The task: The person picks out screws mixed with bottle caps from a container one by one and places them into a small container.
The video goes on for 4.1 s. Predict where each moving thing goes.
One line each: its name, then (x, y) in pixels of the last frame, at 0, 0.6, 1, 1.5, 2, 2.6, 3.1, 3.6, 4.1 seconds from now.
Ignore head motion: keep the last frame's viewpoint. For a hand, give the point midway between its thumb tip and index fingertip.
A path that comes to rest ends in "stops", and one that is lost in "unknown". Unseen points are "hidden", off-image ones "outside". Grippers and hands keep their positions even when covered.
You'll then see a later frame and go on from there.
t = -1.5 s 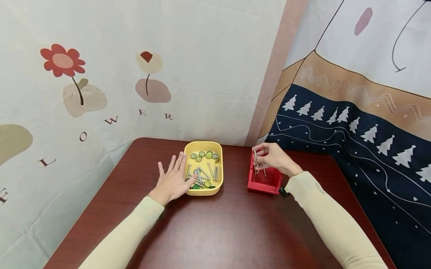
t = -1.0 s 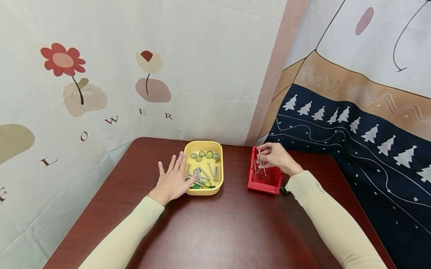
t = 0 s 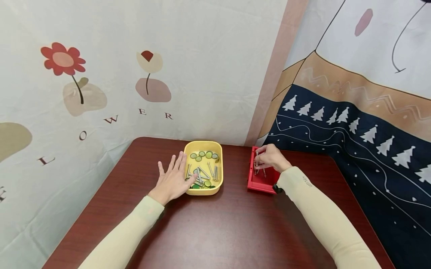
right hand: (250, 157) (249, 157) (249, 155) (245, 150) (230, 153) (207, 164) (193, 171) (189, 174) (190, 173)

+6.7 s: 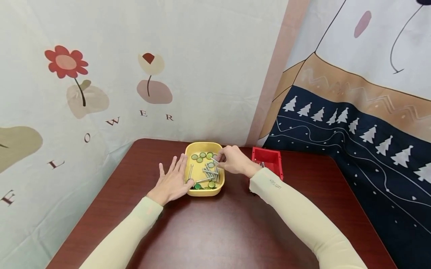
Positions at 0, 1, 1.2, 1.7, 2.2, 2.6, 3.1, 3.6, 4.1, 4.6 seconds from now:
long silver screw: (215, 161) (239, 157) (244, 157) (255, 158) (260, 159) (258, 160) (257, 165) (258, 169) hidden hidden
right hand: (211, 164) (230, 154) (236, 154) (247, 153) (252, 155) (251, 157) (251, 157) (248, 150) (222, 158) (201, 163)

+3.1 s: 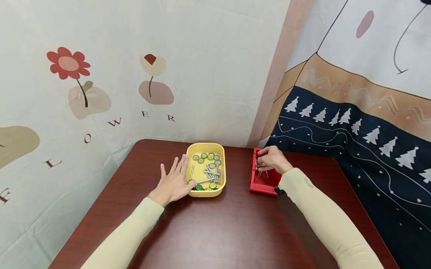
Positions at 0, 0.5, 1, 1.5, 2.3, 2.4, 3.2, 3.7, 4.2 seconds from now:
right hand: (252, 158) (249, 151) (224, 158) (202, 164) (200, 172) (199, 173) (196, 176) (196, 172) (199, 169)

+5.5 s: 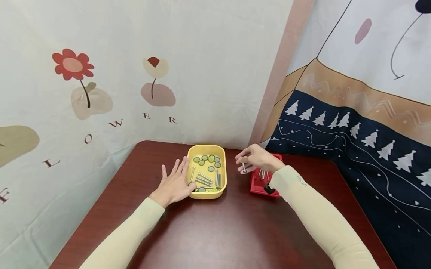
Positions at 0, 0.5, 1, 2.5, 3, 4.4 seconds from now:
long silver screw: (244, 167) (261, 164) (262, 168) hidden hidden hidden
right hand: (231, 160) (249, 158) (255, 161) (223, 158) (205, 171) (200, 175)

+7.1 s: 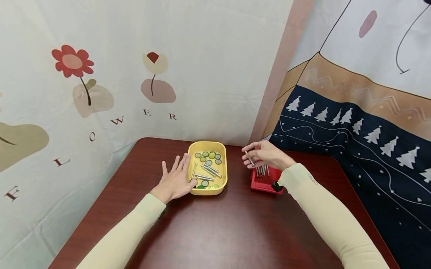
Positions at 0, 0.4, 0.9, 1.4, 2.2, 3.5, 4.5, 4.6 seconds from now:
long silver screw: (250, 158) (259, 158) (263, 160) (262, 162) (260, 165) hidden hidden hidden
right hand: (238, 153) (247, 152) (254, 153) (254, 155) (253, 156) (212, 161) (204, 171) (205, 171)

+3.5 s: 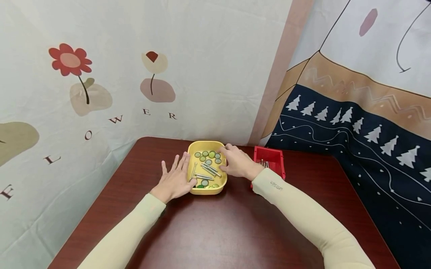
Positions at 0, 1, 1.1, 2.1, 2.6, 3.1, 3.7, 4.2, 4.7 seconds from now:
long silver screw: hidden hidden hidden (212, 165) (217, 161) (228, 160) (238, 159) (251, 159) (259, 158)
right hand: (212, 161) (204, 170) (205, 171) (204, 164) (206, 160) (215, 158) (226, 155) (238, 154) (249, 152)

